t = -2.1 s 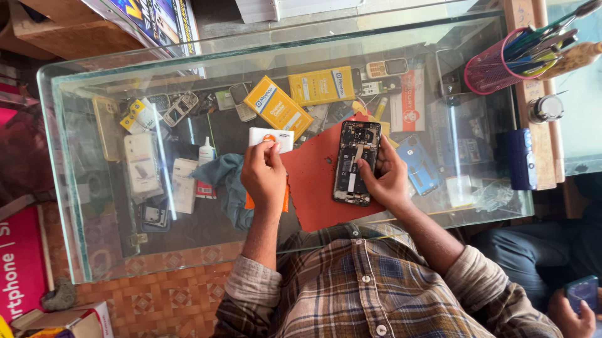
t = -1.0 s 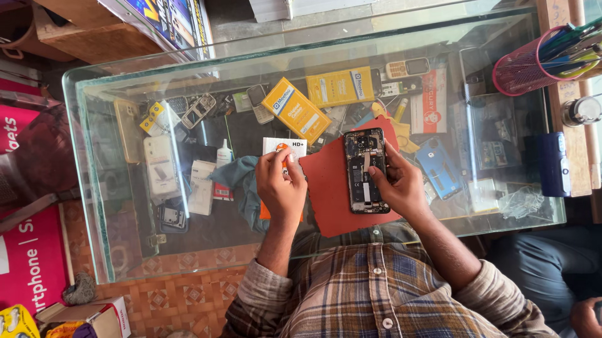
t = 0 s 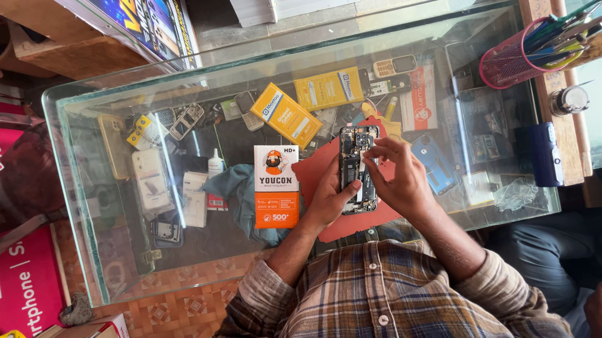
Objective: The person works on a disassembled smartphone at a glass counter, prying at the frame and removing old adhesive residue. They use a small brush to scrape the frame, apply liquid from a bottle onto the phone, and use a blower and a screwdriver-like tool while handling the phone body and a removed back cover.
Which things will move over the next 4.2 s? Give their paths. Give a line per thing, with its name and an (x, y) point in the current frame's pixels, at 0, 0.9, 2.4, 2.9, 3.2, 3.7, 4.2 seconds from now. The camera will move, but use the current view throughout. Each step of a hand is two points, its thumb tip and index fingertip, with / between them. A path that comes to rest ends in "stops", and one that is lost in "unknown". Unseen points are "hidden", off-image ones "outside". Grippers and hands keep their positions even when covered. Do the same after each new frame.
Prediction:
disassembled smartphone body: (358, 169) (362, 170) (358, 171) (360, 174) (360, 174) (358, 172) (340, 161)
left hand: (361, 182)/(356, 152) (364, 187)/(363, 153) (331, 168)/(364, 160) (339, 170)/(368, 163) (339, 171)/(369, 166) (336, 169)/(367, 155) (322, 175)/(338, 134)
right hand: (367, 160)/(383, 140) (369, 160)/(381, 124) (369, 159)/(385, 135) (375, 161)/(384, 127) (375, 161)/(383, 129) (382, 163)/(381, 141) (346, 221)/(374, 162)

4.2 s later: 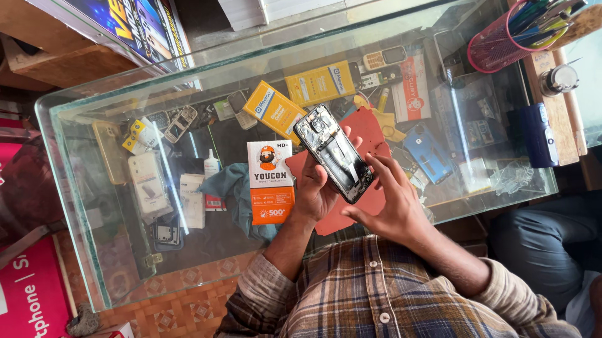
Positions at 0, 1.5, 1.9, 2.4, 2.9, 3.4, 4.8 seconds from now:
disassembled smartphone body: (334, 154) (398, 107) (362, 142) (358, 151) (355, 153) (351, 161) (343, 167)
replacement screen with flex cable: hidden (330, 163) (265, 170) (247, 163) (259, 156) (192, 182) (193, 197)
white and orange YOUCON pack: (271, 182) (271, 182) (255, 166) (258, 162) (256, 164) (200, 185) (200, 196)
left hand: (317, 169)/(332, 128) (322, 164)/(317, 136) (268, 169)/(249, 152) (252, 165)/(229, 141) (275, 184)/(240, 141) (212, 196)/(180, 176) (343, 148)/(338, 130)
right hand: (344, 214)/(368, 154) (403, 162)/(433, 121) (374, 182)/(398, 147) (369, 187)/(392, 151) (365, 189)/(387, 154) (349, 202)/(381, 162) (380, 182)/(370, 172)

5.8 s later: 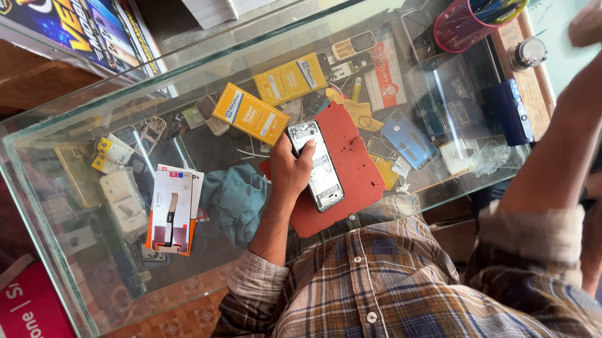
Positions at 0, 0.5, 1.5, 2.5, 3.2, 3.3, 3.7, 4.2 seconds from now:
disassembled smartphone body: (316, 165) (318, 164) (318, 165) (306, 150) (310, 151) (310, 152) (309, 152) (314, 169)
stained squeeze bottle with nozzle: (418, 105) (370, 146) (366, 139) (399, 212) (386, 217) (386, 215) (399, 201) (407, 204)
left hand: (312, 142)/(306, 138) (315, 140)/(307, 136) (315, 141)/(308, 140) (299, 136)/(287, 113) (304, 139)/(292, 116) (304, 139)/(292, 116) (303, 139)/(291, 116) (313, 145)/(310, 126)

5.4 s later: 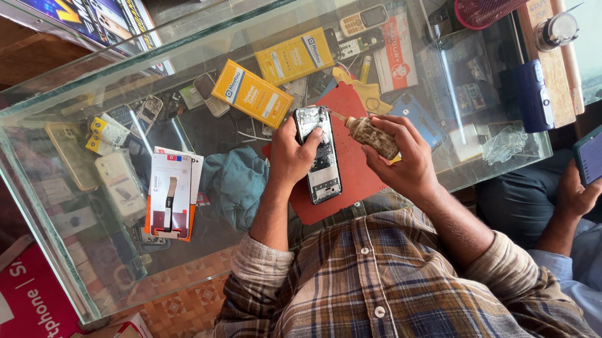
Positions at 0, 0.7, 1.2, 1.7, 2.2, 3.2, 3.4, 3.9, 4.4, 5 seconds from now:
disassembled smartphone body: (318, 155) (315, 154) (313, 153) (315, 153) (320, 151) (329, 149) stops
stained squeeze bottle with nozzle: (374, 137) (434, 164) (501, 44) stops
left hand: (319, 129)/(317, 112) (314, 128)/(310, 112) (312, 127)/(308, 116) (314, 128)/(309, 123) (318, 125)/(312, 113) (325, 124)/(316, 100) (325, 124)/(316, 99) (322, 122)/(314, 98) (320, 122)/(313, 99) (319, 129)/(310, 94)
right hand: (366, 147)/(377, 119) (428, 178)/(442, 153) (478, 50)/(522, 24) (578, 5)/outside outside/(588, 6) (337, 110)/(336, 105) (337, 110)/(336, 103) (335, 114)/(334, 106) (336, 117)/(340, 111) (336, 110)/(337, 104)

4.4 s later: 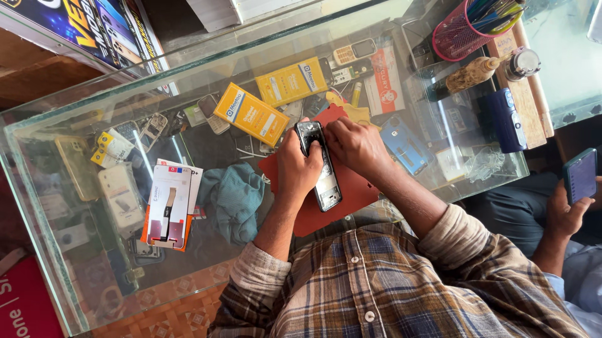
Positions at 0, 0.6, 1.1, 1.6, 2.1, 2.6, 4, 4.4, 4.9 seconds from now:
left hand: (314, 142)/(308, 120) (314, 148)/(305, 116) stops
right hand: (329, 138)/(333, 132) (329, 132)/(330, 126) (330, 134)/(329, 127) (336, 156)/(337, 150) (350, 193)/(350, 187) (359, 182)/(360, 180) (331, 137)/(330, 129) (343, 169)/(344, 163) (354, 202)/(355, 196)

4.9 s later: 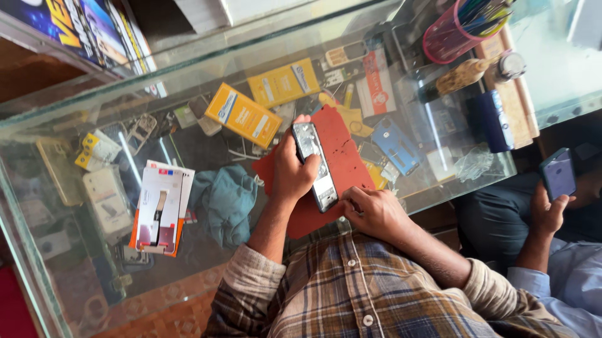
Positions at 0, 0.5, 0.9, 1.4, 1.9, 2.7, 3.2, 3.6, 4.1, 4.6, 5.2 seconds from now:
disassembled smartphone body: (315, 166) (315, 164) (316, 165) (316, 166) (316, 166) (316, 166) (317, 167) (317, 167) (315, 166) (308, 169) (310, 179)
left hand: (309, 153)/(303, 118) (310, 149)/(302, 117) (311, 150)/(302, 119) (311, 151)/(305, 122) (310, 151)/(302, 119) (309, 151)/(302, 119) (310, 152)/(302, 121) (310, 151)/(301, 120) (308, 149)/(301, 119) (310, 174)/(271, 150) (312, 181)/(280, 157)
right hand: (347, 203)/(348, 197) (336, 138)/(340, 133) (317, 126)/(322, 120) (318, 127)/(322, 124) (340, 177)/(345, 174) (327, 138)/(333, 134) (319, 132)/(320, 126) (333, 164)/(339, 161) (348, 200)/(353, 196) (337, 156)/(339, 149) (350, 189)/(351, 184)

